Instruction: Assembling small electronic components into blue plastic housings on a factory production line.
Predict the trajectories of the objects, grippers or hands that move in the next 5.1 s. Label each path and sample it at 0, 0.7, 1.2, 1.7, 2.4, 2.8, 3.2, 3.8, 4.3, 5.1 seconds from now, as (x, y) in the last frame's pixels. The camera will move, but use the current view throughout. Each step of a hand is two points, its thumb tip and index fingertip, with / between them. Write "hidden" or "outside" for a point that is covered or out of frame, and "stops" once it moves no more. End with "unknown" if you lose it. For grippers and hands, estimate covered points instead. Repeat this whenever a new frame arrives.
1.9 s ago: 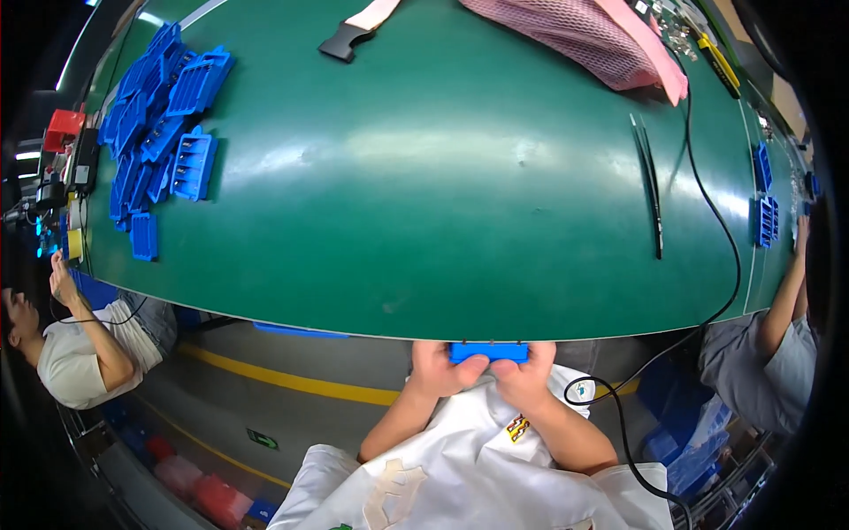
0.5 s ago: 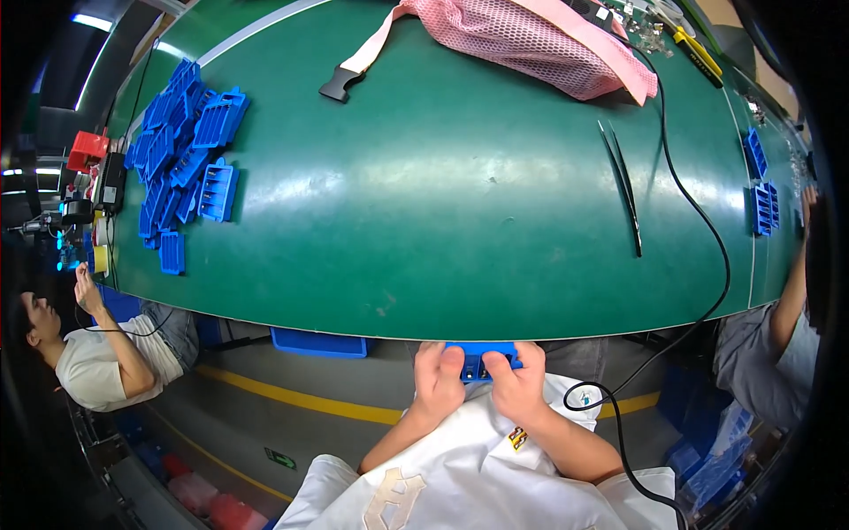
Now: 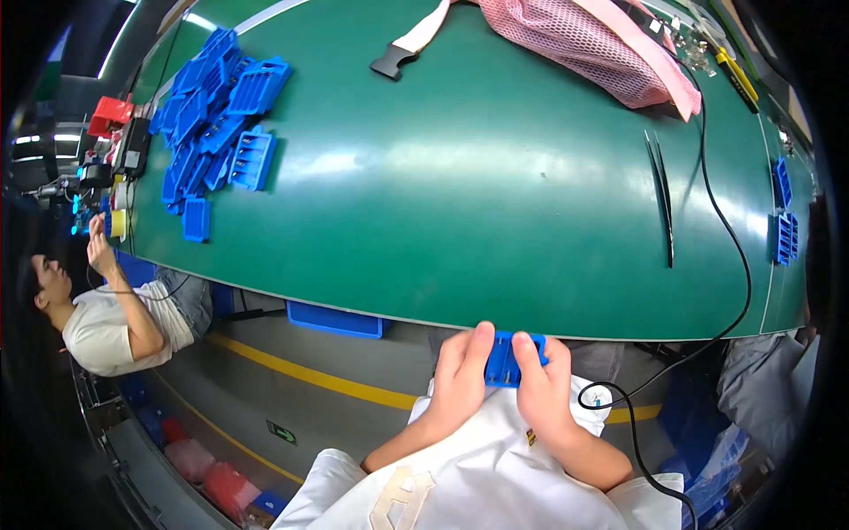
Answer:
blue plastic battery housing: (508, 359) (517, 386) (524, 376) (511, 355) (505, 342) (502, 342) (502, 352) (502, 351) (497, 367) (185, 246)
left hand: (476, 328)/(496, 352) (504, 372)/(508, 329) (507, 360)/(518, 344) (490, 361)/(483, 343) (500, 357)/(491, 311) (504, 341)/(497, 316) (483, 363)/(495, 326) (481, 339)/(498, 328) (478, 344)/(493, 360) (161, 247)/(169, 243)
right hand: (517, 341)/(502, 346) (521, 395)/(528, 330) (543, 372)/(557, 341) (514, 371)/(521, 340) (503, 359)/(518, 313) (502, 354)/(511, 312) (512, 361)/(499, 337) (511, 349)/(507, 328) (509, 352)/(500, 349) (534, 409)/(529, 409)

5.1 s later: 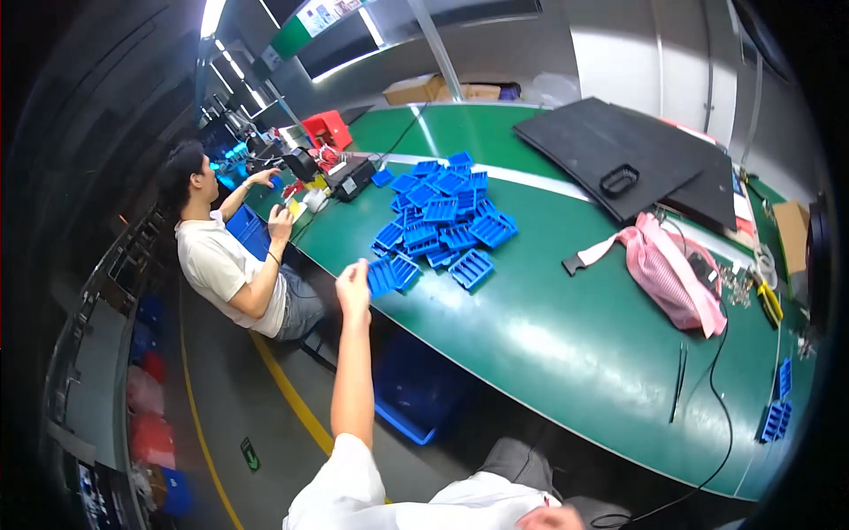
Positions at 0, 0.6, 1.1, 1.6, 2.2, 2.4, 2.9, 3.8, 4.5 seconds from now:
blue plastic battery housing: (771, 423) (771, 423) (771, 423) (757, 464) (564, 481) (545, 469) (591, 419) (613, 418) (628, 401)
left hand: (365, 263)/(370, 265) (340, 233)/(344, 235) (484, 338)/(493, 334) (538, 401)/(544, 400) (544, 490)/(560, 467) (521, 468)/(533, 453) (569, 404)/(569, 392) (607, 396)/(614, 392) (625, 393)/(627, 387)
right hand: (555, 503)/(549, 506) outside (751, 446)/(762, 444) unknown

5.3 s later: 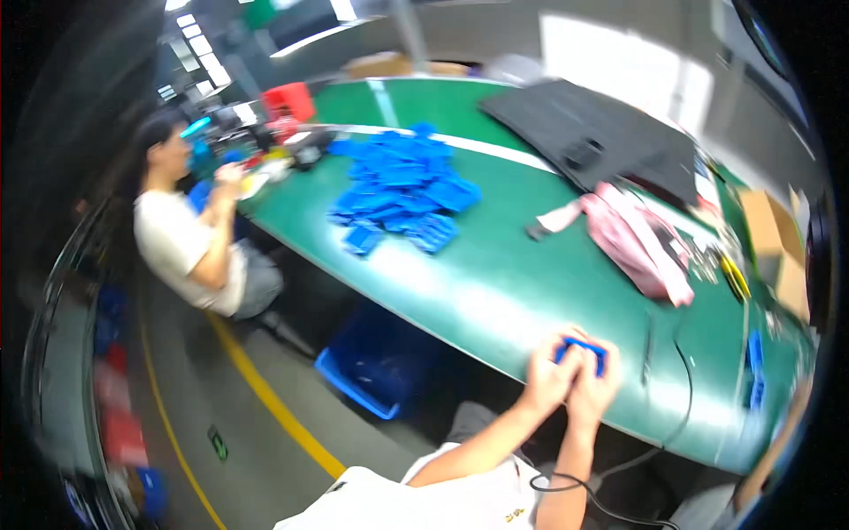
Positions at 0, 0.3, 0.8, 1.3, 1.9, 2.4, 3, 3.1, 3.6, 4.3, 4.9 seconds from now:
blue plastic battery housing: (581, 355) (586, 365) (586, 367) (565, 414) (543, 420) (541, 418) (546, 431) (547, 435) (544, 443) (538, 450) (542, 424)
left hand: (581, 348)/(585, 345) (586, 353)/(588, 349) (587, 355)/(588, 346) (553, 421)/(551, 391) (529, 429)/(533, 396) (536, 422)/(536, 398) (538, 444)/(539, 422) (540, 447)/(540, 427) (538, 455)/(531, 435) (536, 462)/(560, 432) (520, 429)/(528, 411)
right hand: (588, 351)/(589, 344) (596, 356)/(598, 349) (607, 357)/(596, 349) (580, 412)/(597, 391) (550, 428)/(561, 413) (538, 434)/(549, 410) (545, 437)/(545, 424) (547, 440)/(546, 429) (544, 449)/(544, 437) (538, 456)/(532, 447) (546, 427)/(556, 407)

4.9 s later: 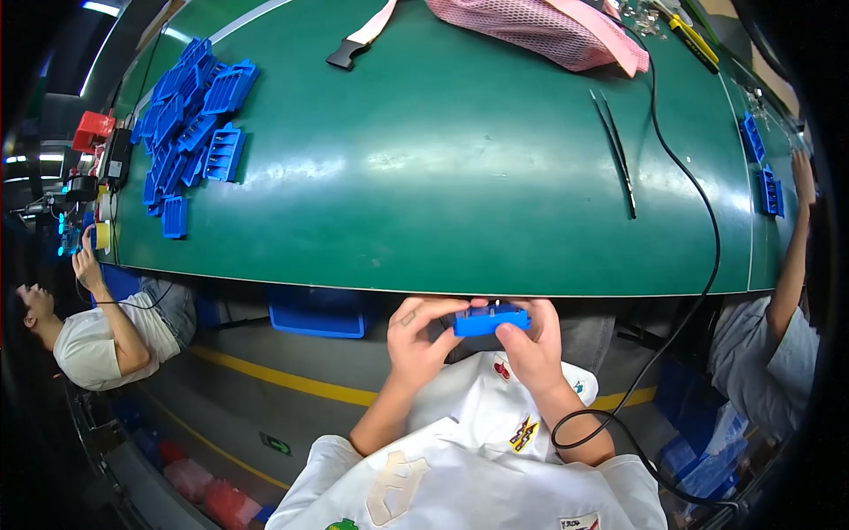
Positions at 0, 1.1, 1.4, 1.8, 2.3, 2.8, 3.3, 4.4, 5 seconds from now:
blue plastic battery housing: (490, 319) (479, 316) (478, 317) (474, 320) (477, 320) (479, 340) (498, 355) (485, 343) (472, 303)
left hand: (466, 332)/(462, 308) (464, 312)/(472, 299) (464, 312)/(468, 298) (441, 328)/(469, 299) (453, 323)/(464, 288) (454, 308)/(480, 335) (495, 375)/(479, 353) (463, 321)/(469, 309) (455, 310)/(449, 294)
right hand: (493, 331)/(496, 288) (481, 332)/(483, 292) (479, 331)/(481, 294) (478, 325)/(470, 305) (484, 321)/(475, 303) (496, 313)/(478, 331) (528, 338)/(502, 328) (500, 348)/(490, 331) (473, 324)/(474, 293)

